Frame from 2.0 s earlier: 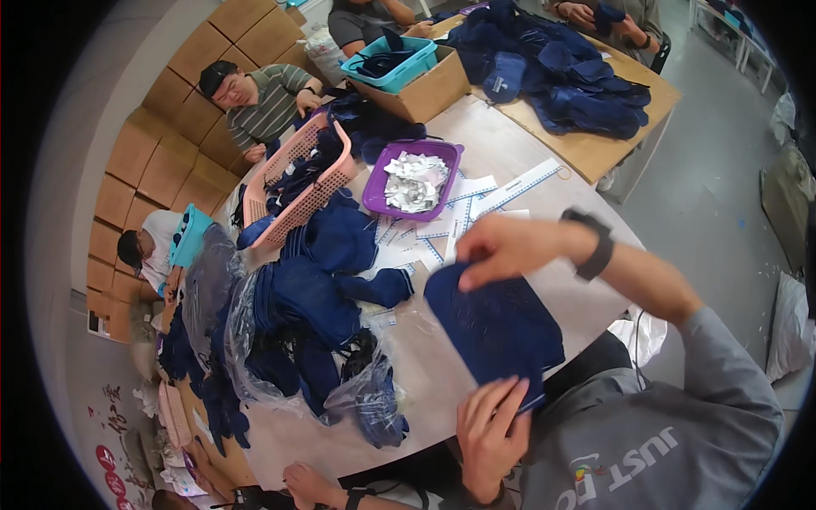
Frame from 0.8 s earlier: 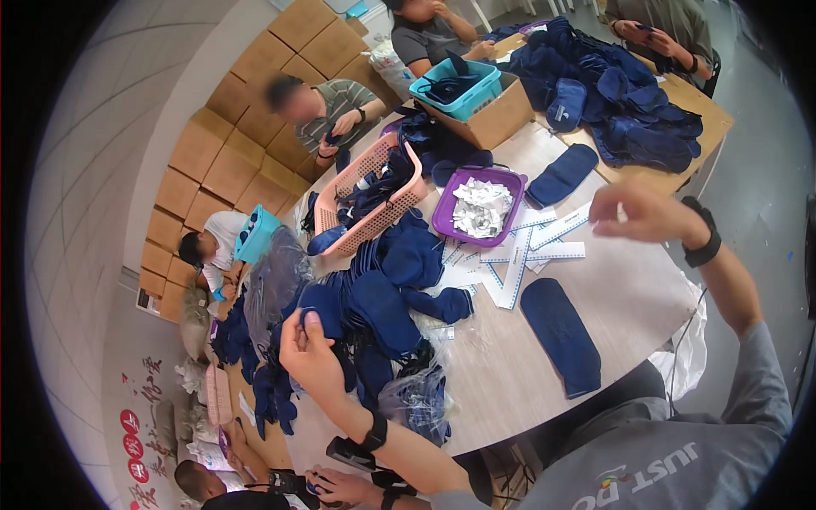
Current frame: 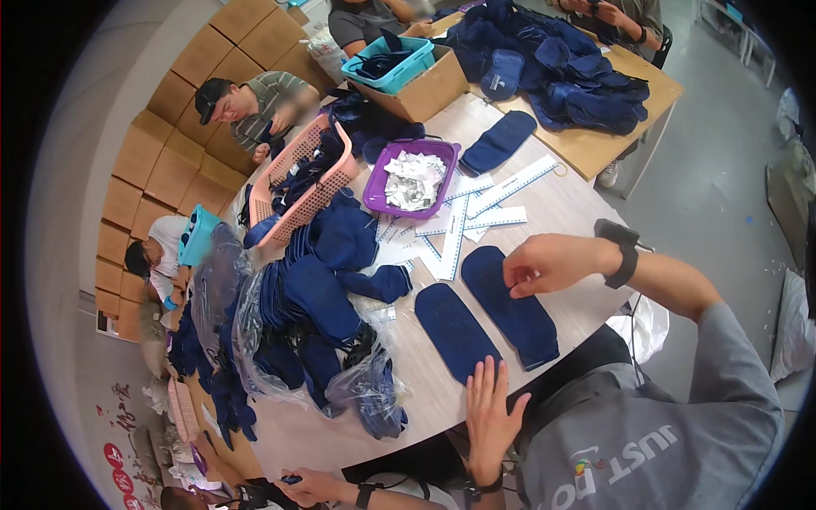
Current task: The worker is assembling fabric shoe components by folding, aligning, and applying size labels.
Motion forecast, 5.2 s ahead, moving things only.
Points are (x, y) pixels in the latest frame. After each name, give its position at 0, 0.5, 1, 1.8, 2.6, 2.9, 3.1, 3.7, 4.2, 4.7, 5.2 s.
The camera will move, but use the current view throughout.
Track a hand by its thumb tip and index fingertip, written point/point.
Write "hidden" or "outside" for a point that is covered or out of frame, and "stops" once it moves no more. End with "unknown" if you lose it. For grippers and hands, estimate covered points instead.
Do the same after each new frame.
navy fabric shoe piece: (513, 309) (513, 309) (513, 309) (513, 309) (514, 340) (528, 333) (542, 300) (542, 291) (561, 367) (543, 394) (548, 375)
navy fabric shoe piece: (458, 335) (470, 352) (507, 328) stops
left hand: (528, 392)/(502, 362) (537, 402)/(530, 390) (486, 394)/(476, 383) (494, 389)/(479, 381) (429, 342)/(406, 330) (454, 362)/(424, 341) (516, 388)/(500, 374) (549, 339)/(545, 335) (538, 371)/(521, 358) (546, 373)/(522, 380) (513, 370)/(486, 385)
right hand: (515, 297)/(516, 288) (465, 348)/(438, 323) (519, 349)/(500, 297) (532, 267)/(523, 258) (532, 340)/(523, 329) (580, 317)/(546, 296) (551, 231)/(538, 194) (587, 341)/(574, 323) (564, 344)/(562, 344) (556, 402)/(576, 368) (566, 343)/(599, 336)

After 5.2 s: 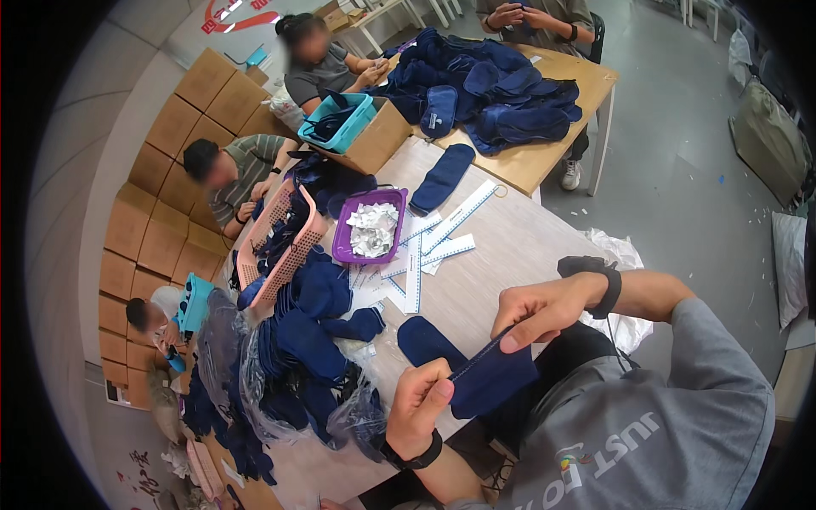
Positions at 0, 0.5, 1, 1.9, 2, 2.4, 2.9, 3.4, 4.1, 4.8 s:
navy fabric shoe piece: (492, 380) (472, 356) (459, 353) (450, 320) (449, 318) (443, 310) (441, 321) (454, 318) (446, 328) (447, 336)
left hand: (453, 379)/(441, 396) (443, 348)/(438, 368) (454, 360)/(440, 358) (466, 353)/(403, 328) (469, 349)/(407, 329) (460, 335)/(430, 327) (413, 364)/(406, 356) (476, 349)/(431, 319) (442, 341)/(422, 336) (450, 342)/(430, 339)
right hand: (497, 349)/(537, 338) (474, 329)/(502, 321) (477, 352)/(485, 333) (441, 305)/(431, 286) (440, 301)/(430, 281) (437, 276)/(430, 255) (436, 281)/(437, 250) (432, 294)/(428, 268) (467, 330)/(454, 309) (465, 336)/(467, 323)

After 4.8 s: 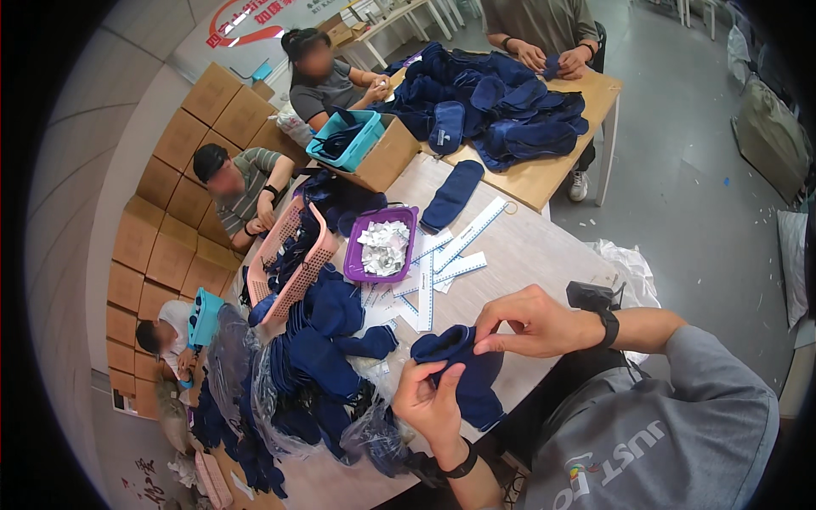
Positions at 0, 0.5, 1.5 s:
navy fabric shoe piece: (462, 357) (471, 340) (507, 339)
left hand: (464, 363)/(445, 360) (442, 337)/(389, 317) (542, 381)/(525, 361)
right hand: (480, 358)/(482, 345) (470, 318)/(458, 288) (483, 332)/(484, 324)

